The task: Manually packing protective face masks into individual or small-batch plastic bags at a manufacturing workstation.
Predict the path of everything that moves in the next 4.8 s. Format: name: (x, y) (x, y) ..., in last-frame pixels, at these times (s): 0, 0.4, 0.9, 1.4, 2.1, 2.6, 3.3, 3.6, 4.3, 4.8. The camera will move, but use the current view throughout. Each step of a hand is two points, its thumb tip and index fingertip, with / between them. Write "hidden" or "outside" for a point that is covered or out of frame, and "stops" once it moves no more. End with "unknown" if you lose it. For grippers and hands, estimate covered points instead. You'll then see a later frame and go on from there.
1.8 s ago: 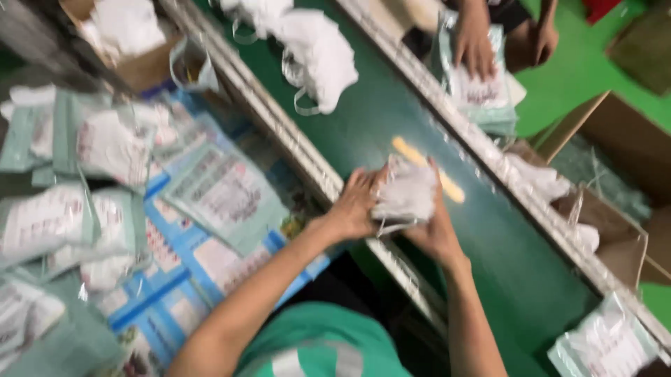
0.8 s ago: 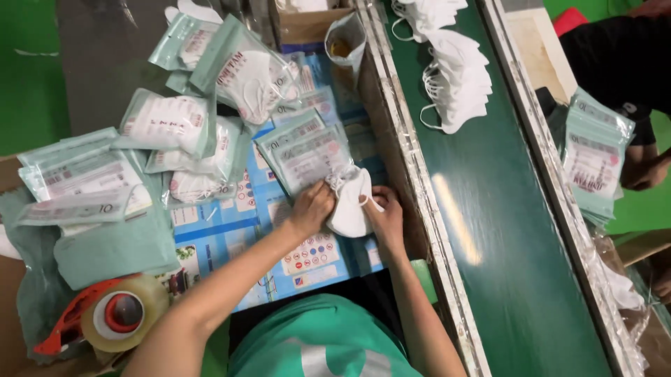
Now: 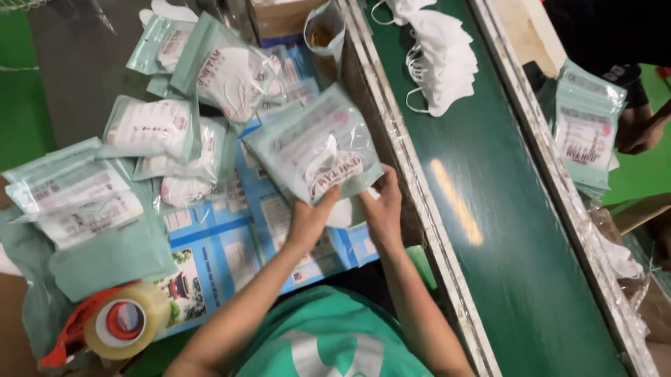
stack of white masks: (338, 188) (356, 163) (371, 207) (372, 257) outside stops
green printed plastic bag: (315, 147) (355, 154) (376, 204) (374, 249) outside stops
stack of white masks: (442, 65) (442, 65) (442, 65) (442, 65) (454, 82) (480, 187) (506, 255) (489, 247) (433, 223) (340, 205)
green printed plastic bag: hidden (295, 164) (295, 164) (295, 164) (295, 164) (295, 164) (295, 164) (295, 164) (300, 165) (311, 172)
left hand: (331, 192)/(319, 173) (373, 229)/(375, 214) (355, 204)/(354, 196) (377, 223)/(375, 222) (408, 238)/(415, 224) (439, 181)/(456, 162) (462, 274)/(490, 209) (458, 259)/(484, 212) (321, 200)/(325, 188) (319, 195)/(321, 177)
right hand: (358, 196)/(360, 182) (382, 196)/(377, 190) (402, 219)/(411, 204) (434, 229)/(432, 226) (440, 140)/(448, 87) (469, 216)/(504, 166) (470, 269)/(532, 237) (471, 266)/(516, 236) (445, 235)/(450, 225) (345, 196)/(352, 183)

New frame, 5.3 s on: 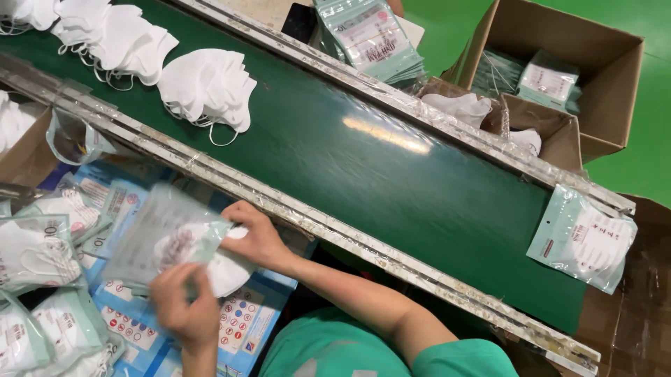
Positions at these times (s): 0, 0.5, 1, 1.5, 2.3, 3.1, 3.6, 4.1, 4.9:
stack of white masks: (208, 259) (182, 267) (209, 252) (265, 277) (526, 214) (526, 214) (526, 214) hidden hidden
green printed plastic bag: (168, 239) (106, 266) (197, 255) (244, 276) (480, 212) stops
stack of white masks: (208, 89) (208, 89) (208, 89) (208, 89) (212, 105) (335, 156) (331, 172) (199, 246) (178, 253)
green printed plastic bag: hidden hidden (146, 253) (146, 253) (146, 253) (146, 253) (146, 253) (129, 243) (94, 260)
left hand: (196, 266)/(185, 266) (180, 269)/(161, 259) (201, 262)/(181, 238) (186, 274)/(187, 277) (214, 270)/(181, 243) (340, 193)/(302, 130) (329, 188)/(302, 144) (174, 257)/(171, 246) (188, 267)/(180, 269)
right hand: (218, 243)/(219, 224) (218, 262)/(207, 251) (241, 251)/(236, 233) (272, 211)/(273, 212) (258, 135)/(204, 112) (352, 188)/(374, 110) (344, 183)/(344, 141) (217, 221)/(209, 211) (207, 232)/(206, 221)

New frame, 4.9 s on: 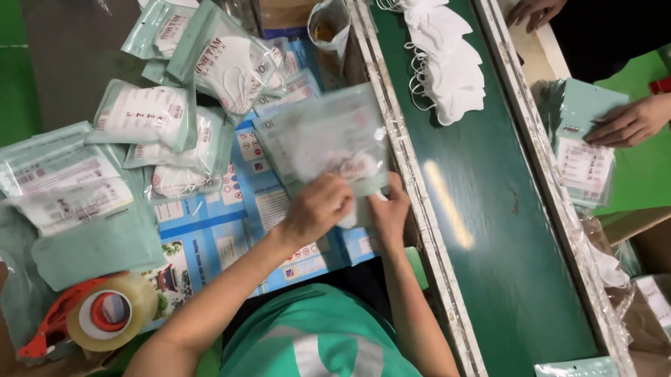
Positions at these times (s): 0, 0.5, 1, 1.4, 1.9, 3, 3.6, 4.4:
stack of white masks: (346, 183) (357, 179) (370, 218) (383, 255) (607, 346) outside stops
green printed plastic bag: (323, 141) (327, 144) (350, 213) (379, 241) (599, 348) outside stops
stack of white masks: (451, 82) (451, 82) (451, 82) (451, 82) (451, 82) (545, 255) (504, 250) (498, 234)
left hand: (347, 199)/(344, 196) (345, 185)/(343, 175) (377, 211)/(377, 182) (359, 207)/(356, 205) (449, 258)/(455, 233) (515, 238)/(528, 204) (500, 281)/(513, 195) (361, 199)/(365, 190)
right hand: (366, 187)/(371, 179) (373, 201)/(365, 193) (395, 228)/(400, 213) (436, 216)/(433, 211) (587, 350)/(612, 352) (527, 268)/(622, 241) (498, 266)/(571, 232) (502, 235)/(498, 228)

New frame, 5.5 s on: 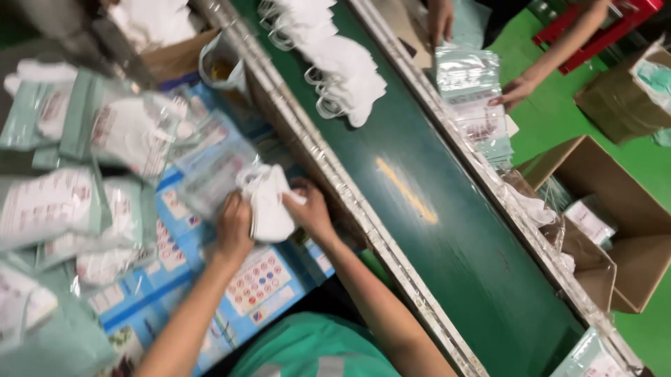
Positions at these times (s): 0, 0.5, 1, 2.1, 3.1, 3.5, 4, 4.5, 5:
stack of white masks: (268, 201) (282, 199) (254, 184) (367, 216) (491, 301) (539, 334) stops
green printed plastic bag: (218, 178) (247, 160) (230, 141) (374, 206) (494, 283) (541, 313) stops
stack of white masks: (346, 79) (346, 79) (346, 79) (346, 79) (346, 79) (402, 137) (419, 167) (549, 201) (514, 206)
left hand: (254, 210)/(251, 197) (278, 207)/(273, 201) (252, 185)/(251, 175) (339, 205)/(338, 196) (246, 226)/(241, 209) (386, 164)/(388, 133) (412, 163)/(426, 144) (401, 200)/(400, 162) (365, 187)/(371, 167)
right hand: (286, 195)/(290, 185) (287, 197)/(295, 182) (272, 172)/(290, 159) (403, 217)/(423, 195) (415, 224)/(431, 203) (404, 143)/(446, 130) (465, 192)/(481, 170) (533, 218)/(549, 205) (418, 183)/(424, 140)

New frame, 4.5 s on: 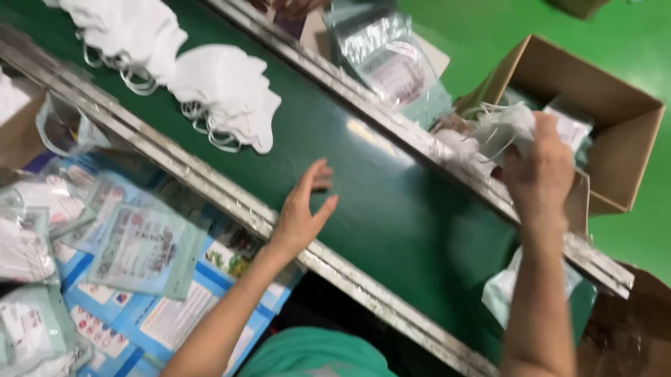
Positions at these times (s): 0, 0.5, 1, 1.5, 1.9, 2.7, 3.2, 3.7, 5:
stack of white masks: (503, 128) (470, 145) (470, 145) (470, 145) (470, 145) (470, 145) (470, 145) (470, 145) hidden
stack of white masks: (225, 92) (225, 92) (274, 149) (359, 171) (365, 170) (238, 235) (225, 228) (221, 232) (263, 282)
green printed plastic bag: (147, 251) (147, 251) (147, 251) (147, 251) (147, 251) (151, 235) (154, 246) (161, 233) (217, 308)
left hand: (339, 198)/(322, 157) (294, 202)/(290, 179) (260, 163)/(219, 125) (352, 216)/(330, 158) (251, 230)/(234, 214) (176, 252)/(169, 251) (186, 256)/(167, 243) (196, 264)/(188, 247) (171, 309)/(169, 314)
right hand: (492, 152)/(505, 132) (361, 160)/(346, 114) (285, 152)/(262, 123) (353, 206)/(371, 156) (352, 184)/(345, 177) (210, 243)/(213, 227) (201, 243)/(207, 207) (223, 252)/(216, 228) (269, 225)/(268, 234)

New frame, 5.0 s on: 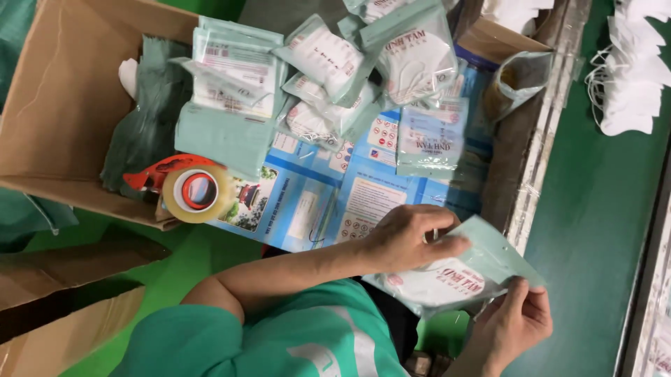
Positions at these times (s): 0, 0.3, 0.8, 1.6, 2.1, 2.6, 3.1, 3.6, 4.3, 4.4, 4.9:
stack of white masks: (435, 281) (440, 281) (445, 298) hidden hidden hidden hidden hidden hidden hidden hidden
green printed plastic bag: (453, 270) (453, 276) (472, 295) hidden hidden hidden hidden hidden hidden hidden hidden
bunch of filled mask bags: (327, 82) (327, 82) (327, 82) (311, 93) (310, 98) (327, 78) outside hidden hidden hidden hidden
filled green mask bag: (414, 54) (414, 54) (414, 54) (414, 54) (414, 54) (414, 54) (414, 54) (414, 54) (465, 59) (563, 165) hidden
bunch of empty green bags: (231, 94) (231, 94) (231, 94) (231, 94) (231, 94) (231, 94) (231, 94) (231, 94) (254, 88) (256, 80) (345, 89)
left hand: (461, 242)/(444, 237) (457, 245)/(450, 240) (474, 281)/(469, 271) (310, 130)/(277, 122) (301, 123)/(274, 122) (322, 125)/(310, 112) outside (478, 312)/(497, 305) (224, 98)/(213, 91) (231, 92)/(217, 82) (303, 93)/(309, 85)
right hand: (526, 279)/(518, 281) (522, 283)/(507, 289) (501, 299)/(498, 294) (385, 98)/(375, 44) (367, 76)/(358, 38) (358, 132)/(352, 85) outside outside (477, 107)/(475, 83) (502, 148)/(501, 125) (514, 244)/(504, 227)

